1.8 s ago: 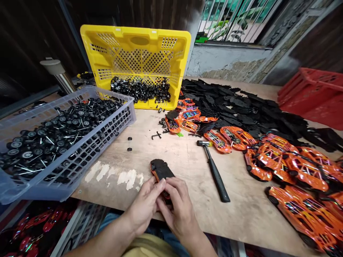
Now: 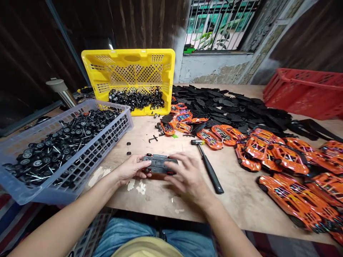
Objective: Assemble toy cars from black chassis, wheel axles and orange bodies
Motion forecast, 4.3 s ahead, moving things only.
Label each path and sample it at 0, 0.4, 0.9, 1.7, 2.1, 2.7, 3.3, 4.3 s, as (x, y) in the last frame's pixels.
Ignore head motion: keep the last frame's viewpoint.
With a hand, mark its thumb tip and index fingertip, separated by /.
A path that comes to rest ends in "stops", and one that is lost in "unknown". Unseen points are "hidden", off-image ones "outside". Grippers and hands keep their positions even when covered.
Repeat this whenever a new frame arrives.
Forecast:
orange toy car with black chassis: (159, 164) (158, 165) (158, 165) (157, 165) (158, 166) (163, 167) (160, 172) (169, 179)
small mallet with yellow tip and black handle: (207, 165) (204, 163) (212, 171) (186, 175) (186, 168) (186, 167) (191, 161) (187, 166)
left hand: (154, 162)/(154, 162) (158, 161)/(154, 167) (156, 162)/(153, 166) (156, 162)/(153, 167) (156, 164)/(152, 166) (168, 170)/(173, 173) (167, 172)/(164, 185) (150, 178)/(158, 173)
right hand: (172, 174)/(170, 163) (204, 172)/(204, 174) (210, 192)/(212, 167) (198, 187)/(188, 165) (187, 181)/(183, 162) (175, 176)/(178, 174) (188, 174)/(184, 157) (183, 186)/(178, 176)

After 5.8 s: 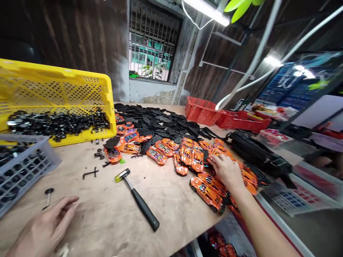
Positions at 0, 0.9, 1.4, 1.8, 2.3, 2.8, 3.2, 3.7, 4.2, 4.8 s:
black toy car chassis: (112, 142) (112, 142) (102, 143) (90, 178) (47, 181) (62, 180) (70, 181) (70, 183) (68, 183) (65, 184)
wheel axle with black wheels: hidden hidden hidden hidden hidden (98, 195) (100, 195) (80, 190) stops
right hand: (215, 159)/(215, 154) (141, 165)/(141, 166) (141, 163)/(140, 163) (99, 175)/(104, 178) (89, 151)/(93, 147) (100, 186)/(103, 186) (100, 193)/(105, 191) (79, 186)/(85, 185) (79, 189)/(81, 186) (77, 190)/(77, 182)

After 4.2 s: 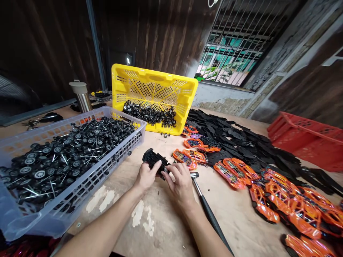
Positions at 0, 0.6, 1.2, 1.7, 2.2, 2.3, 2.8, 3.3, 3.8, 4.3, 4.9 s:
black toy car chassis: (156, 162) (156, 162) (157, 164) (157, 165) (158, 166) (163, 168) (152, 163) (152, 166) (153, 169) (157, 175) (153, 167)
orange toy car body: (184, 159) (184, 159) (184, 159) (184, 159) (184, 159) (184, 159) (184, 159) (184, 159) (184, 159) (184, 159) (174, 182)
wheel axle with black wheels: (164, 173) (166, 172) hidden hidden (168, 178) (172, 180) (161, 169) (156, 176) (152, 183) (155, 189) (154, 179)
wheel axle with black wheels: hidden hidden hidden hidden hidden hidden hidden hidden (153, 157) (158, 162) (154, 155)
left hand: (162, 162)/(163, 164) (165, 166)/(164, 164) (161, 161)/(165, 163) (160, 163)/(164, 167) (168, 170)/(169, 164) (168, 170)/(171, 164) (151, 156)/(154, 156) unknown
right hand: (165, 171)/(165, 169) (166, 171)/(167, 165) (167, 171)/(169, 170) (167, 172)/(167, 170) (172, 171)/(177, 161) (171, 172)/(175, 163) (174, 160)/(176, 157) (117, 129)/(115, 131) (158, 161)/(155, 160) (172, 160)/(173, 157) (189, 167)/(189, 163)

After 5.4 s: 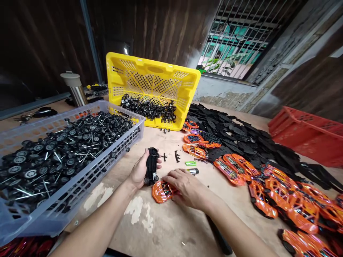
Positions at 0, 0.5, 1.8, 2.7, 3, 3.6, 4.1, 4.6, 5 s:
black toy car chassis: (151, 166) (152, 166) (153, 161) (153, 169) (163, 163) (163, 173) (163, 170) stops
orange toy car body: (165, 190) (167, 167) (159, 172) (162, 175) (167, 180) (173, 177) (167, 175) (164, 169) (168, 182)
left hand: (147, 149)/(158, 151) (147, 151)/(156, 150) (149, 156)/(157, 149) (158, 159)/(165, 157) (165, 166)/(168, 164) (157, 158)/(164, 154) (159, 162)/(164, 152) (167, 168)/(164, 154) (168, 166)/(171, 164)
right hand: (172, 195)/(161, 182) (175, 168)/(172, 156) (161, 179)/(163, 163) (172, 169)/(173, 159) (173, 171)/(171, 166) (171, 175)/(177, 158) (167, 178)/(170, 161) (163, 178)/(169, 161) (172, 171)/(170, 164)

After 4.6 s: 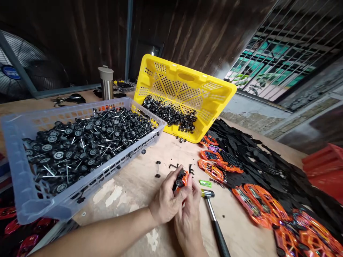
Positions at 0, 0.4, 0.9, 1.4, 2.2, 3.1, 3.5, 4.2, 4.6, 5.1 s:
black toy car chassis: (179, 181) (178, 183) (196, 185) (197, 186) hidden (198, 199) (205, 207) (192, 223) (194, 230) (197, 241)
orange toy car body: (183, 184) (185, 200) (194, 201) (196, 202) hidden (198, 208) (201, 212) (191, 229) (196, 236) outside
left hand: (187, 183)/(184, 167) (188, 182)/(190, 179) (190, 188)/(191, 181) (193, 189)/(193, 183) (191, 206)/(196, 199) (198, 208)/(201, 202) (200, 213)/(208, 210) (188, 236)/(187, 222) (191, 245)/(205, 221) (190, 256)/(194, 204)
right hand: (179, 193)/(190, 176) (192, 189)/(188, 179) (198, 191)/(195, 187) (200, 191)/(198, 186) (191, 180)/(191, 192) (223, 187)/(208, 197) (221, 190)/(210, 206) (194, 237)/(195, 222) (206, 233)/(196, 230) outside/(208, 254)

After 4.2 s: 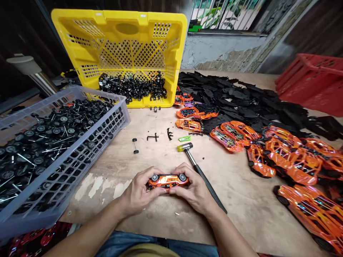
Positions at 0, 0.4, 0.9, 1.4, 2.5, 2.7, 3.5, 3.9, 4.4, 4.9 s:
black toy car chassis: (168, 177) (169, 182) (171, 189) (169, 192) (162, 185) (168, 187) (169, 189) (166, 183) (172, 178) (170, 173)
orange toy car body: (167, 182) (170, 186) (172, 202) (165, 180) (152, 174) (163, 178) (167, 183) (166, 193) (172, 185) (170, 178)
left hand: (164, 188)/(164, 178) (168, 194)/(174, 171) (167, 202)/(165, 162) (162, 204)/(165, 167) (157, 174)/(158, 157) (162, 189)/(163, 166) (160, 191)/(165, 178) (162, 174)/(160, 180) (167, 182)/(171, 179) (167, 177)/(169, 170)
right hand: (169, 187)/(172, 175) (178, 180)/(171, 181) (182, 202)/(178, 195) (171, 207)/(171, 178) (155, 195)/(163, 160) (167, 195)/(168, 176) (169, 189)/(169, 176) (171, 198)/(167, 182) (172, 185)/(171, 176) (172, 179)/(174, 173)

